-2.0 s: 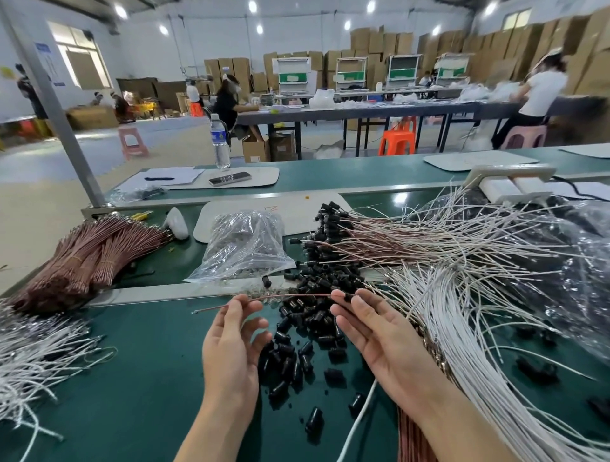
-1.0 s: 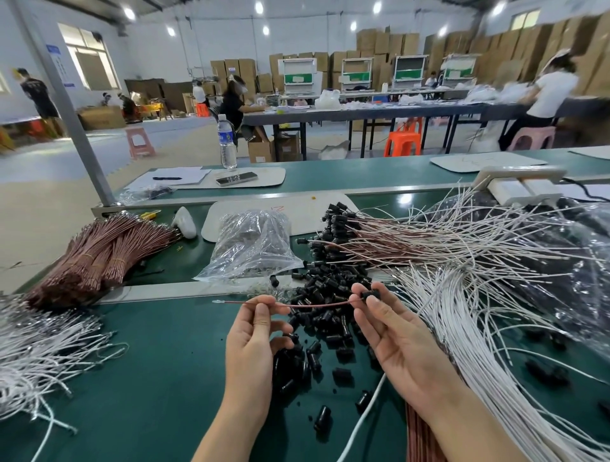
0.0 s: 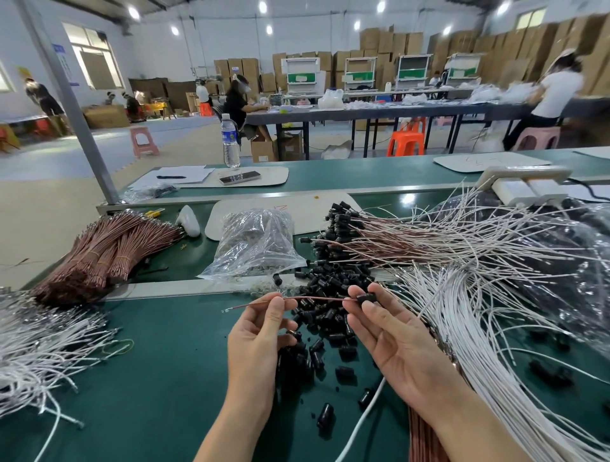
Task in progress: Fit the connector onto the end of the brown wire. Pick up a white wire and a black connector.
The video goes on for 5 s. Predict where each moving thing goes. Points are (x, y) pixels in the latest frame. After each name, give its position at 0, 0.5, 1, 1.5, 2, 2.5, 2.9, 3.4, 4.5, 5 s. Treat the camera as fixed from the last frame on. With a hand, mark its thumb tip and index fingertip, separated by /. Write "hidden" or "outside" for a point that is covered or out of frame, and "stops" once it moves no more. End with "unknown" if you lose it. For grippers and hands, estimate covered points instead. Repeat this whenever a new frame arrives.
black connector: (365, 299) (353, 306) (353, 306) (481, 278) (451, 282) (452, 283) (454, 283) (453, 283) (413, 289) (408, 293)
brown wire: (294, 297) (335, 311) (393, 289) (525, 276) (508, 277) (513, 279) (517, 278) (513, 279) (447, 278) (439, 285)
white wire: hidden hidden hidden hidden hidden hidden hidden hidden (263, 227) (271, 299)
left hand: (279, 299)/(282, 296) (310, 310)/(313, 303) (328, 320)/(330, 312) (383, 295)/(381, 319) (390, 309)/(384, 314) (389, 291)/(386, 305) (374, 283)/(378, 275) (382, 300)/(382, 306) (214, 174)/(219, 175) (240, 271)/(242, 263)
right hand: (366, 308)/(362, 284) (354, 316)/(349, 293) (356, 312)/(349, 292) (475, 278)/(485, 262) (446, 288)/(449, 266) (448, 287)/(450, 266) (449, 287)/(451, 267) (447, 287)/(450, 268) (409, 297)/(406, 275) (404, 300)/(402, 280)

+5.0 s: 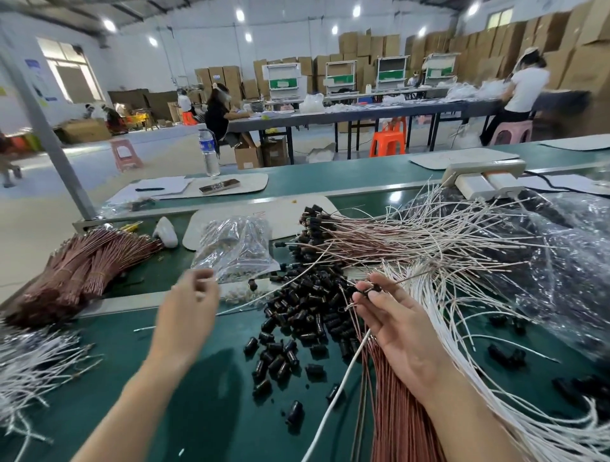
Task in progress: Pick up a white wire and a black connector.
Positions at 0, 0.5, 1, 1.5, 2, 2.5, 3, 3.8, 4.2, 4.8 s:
black connector: (372, 291) (373, 292) (372, 293) (370, 291) (361, 295) (351, 297) (352, 298) (347, 300) (314, 322) (303, 338)
brown wire: (400, 281) (402, 280) (402, 281) (400, 281) (394, 280) (388, 284) (390, 290) (385, 295) (357, 308) (349, 318)
white wire: (243, 306) (239, 312) (244, 310) (220, 348) (219, 350) (218, 355) (217, 355) (219, 360) (242, 354) (243, 369)
left hand: (210, 280)/(213, 272) (285, 276)/(286, 274) (272, 285)/(280, 273) (264, 331)/(274, 318) (265, 330)/(275, 317) (265, 327)/(272, 315) (263, 326)/(270, 313) (265, 329)/(274, 316) (277, 331)/(284, 317) (302, 345)/(303, 330)
right hand: (368, 297)/(366, 278) (376, 290)/(367, 278) (376, 292)/(366, 277) (374, 292)/(365, 276) (366, 296)/(355, 277) (357, 301)/(348, 280) (357, 300)/(347, 283) (353, 303)/(345, 287) (322, 322)/(312, 309) (311, 328)/(301, 320)

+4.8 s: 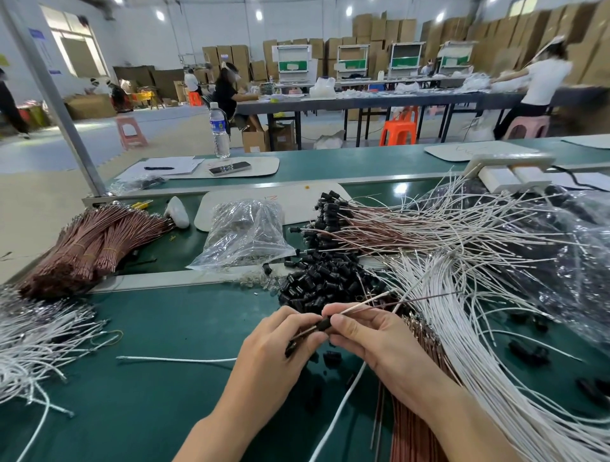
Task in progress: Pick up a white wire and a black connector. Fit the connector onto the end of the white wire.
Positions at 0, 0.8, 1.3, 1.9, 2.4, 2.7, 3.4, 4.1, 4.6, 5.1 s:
black connector: (324, 324) (282, 306) (274, 302) (319, 315) (339, 303) (333, 306) (331, 311) stops
brown wire: (372, 307) (337, 295) (333, 291) (377, 305) (390, 301) (385, 299) stops
white wire: (262, 352) (366, 284) (365, 277) (401, 285) (408, 302) stops
left hand: (323, 331)/(322, 316) (276, 315)/(279, 299) (267, 309)/(271, 297) (313, 321)/(320, 307) (307, 321)/(310, 313) (306, 318)/(311, 324) (300, 315)/(310, 314) (299, 322)/(308, 317) (301, 315)/(312, 325) (308, 324)/(314, 324)
right hand: (334, 315)/(322, 306) (449, 261)/(439, 262) (424, 265)/(405, 264) (333, 309)/(319, 299) (353, 296)/(341, 288) (347, 299)/(333, 292) (343, 302)/(332, 293) stops

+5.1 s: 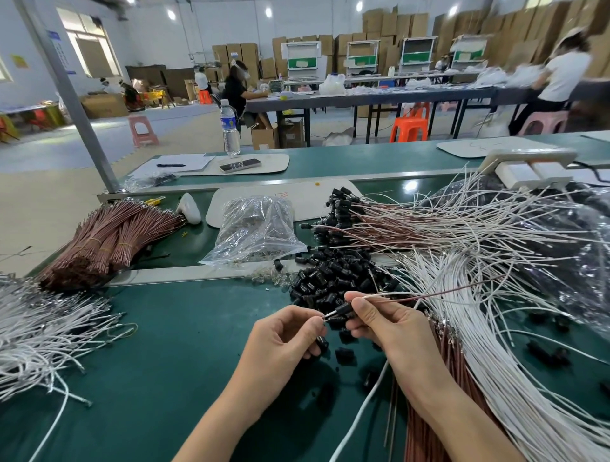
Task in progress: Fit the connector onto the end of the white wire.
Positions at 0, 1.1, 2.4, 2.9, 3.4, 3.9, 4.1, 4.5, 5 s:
black connector: (344, 310) (342, 315) (340, 314) (346, 319) (357, 308) (356, 311) (357, 310) (364, 307) (381, 297)
brown wire: (400, 300) (397, 298) (396, 302) (406, 318) (416, 309) (414, 317) (409, 305) (412, 303) (423, 305)
white wire: (419, 297) (418, 296) (416, 287) (420, 300) (425, 294) (424, 298) (424, 297) (426, 295) (439, 305)
left hand: (322, 319)/(327, 320) (313, 319)/(321, 329) (309, 320)/(319, 324) (316, 321)/(328, 324) (324, 316)/(330, 315) (327, 316)/(331, 322) (327, 317)/(331, 326) (331, 315)/(336, 320) (276, 267)/(274, 258)
right hand: (355, 298)/(346, 289) (353, 305)/(340, 296) (351, 304)/(339, 297) (329, 324)/(322, 319) (341, 311)/(331, 312) (334, 312)/(322, 318) (335, 312)/(325, 317) (340, 308)/(331, 317) (360, 296)/(346, 308)

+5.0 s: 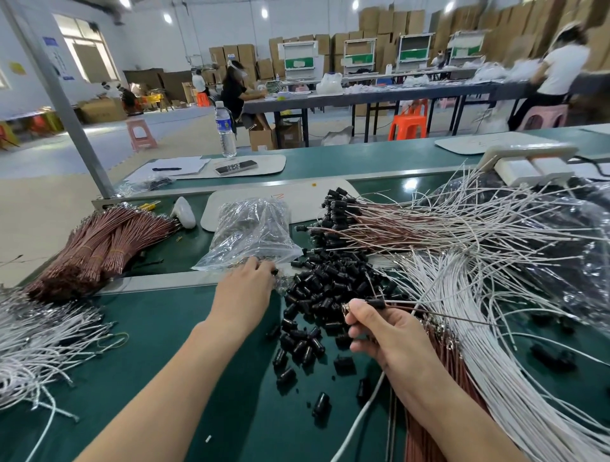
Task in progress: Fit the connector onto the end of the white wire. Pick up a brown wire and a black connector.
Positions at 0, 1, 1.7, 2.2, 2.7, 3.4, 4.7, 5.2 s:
black connector: (376, 304) (374, 306) (380, 303) (380, 305) (370, 308) (370, 310) (365, 316) (367, 321)
brown wire: (419, 311) (420, 314) (425, 314) (424, 314) (416, 314) (418, 316) (414, 319) (417, 324)
small clear plastic insert: hidden (334, 319) (345, 318) (343, 319) (321, 312) (333, 314) (335, 319) (337, 323)
left hand: (270, 272)/(268, 263) (335, 322)/(338, 311) (351, 337)/(349, 296) (350, 334)/(354, 299) (315, 319)/(324, 299) (330, 322)/(332, 309) (335, 327)/(338, 315) (333, 329)/(339, 319)
right hand: (354, 303)/(340, 315) (352, 303)/(339, 310) (358, 301)/(343, 297) (357, 303)/(343, 303) (345, 307)/(334, 317) (348, 306)/(334, 315) (342, 315)/(326, 325) (341, 320)/(327, 330)

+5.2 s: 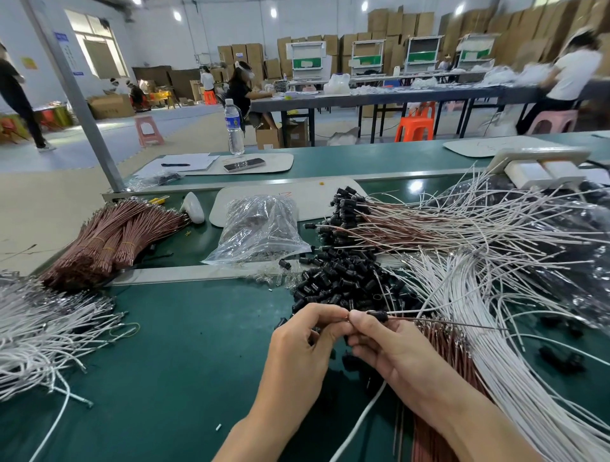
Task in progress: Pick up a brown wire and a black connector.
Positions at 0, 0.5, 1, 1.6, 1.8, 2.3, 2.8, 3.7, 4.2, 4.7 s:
black connector: (377, 316) (385, 315) (379, 316) (357, 307) (349, 311) (346, 311) (327, 320) (318, 311) (314, 315) (260, 292)
brown wire: (427, 320) (429, 317) (423, 317) (410, 305) (411, 305) (413, 305) (404, 307) (400, 308) (400, 313) (346, 295)
white wire: (441, 307) (445, 311) (442, 308) (429, 305) (427, 306) (427, 308) (416, 306) (410, 306) (410, 311) (381, 297)
left hand: (343, 324)/(349, 313) (346, 325)/(350, 311) (350, 328)/(348, 319) (340, 321)/(338, 314) (338, 323)/(340, 312) (337, 319)/(337, 307) (342, 316)/(340, 315) (329, 308)/(328, 317) (323, 308)/(318, 338) (275, 283)/(286, 304)
right hand: (352, 314)/(337, 324) (358, 310)/(344, 318) (353, 310)/(338, 323) (365, 303)/(344, 300) (358, 308)/(340, 304) (363, 309)/(350, 297) (355, 309)/(338, 306) (349, 312)/(343, 304) (346, 318)/(340, 311) (367, 296)/(352, 285)

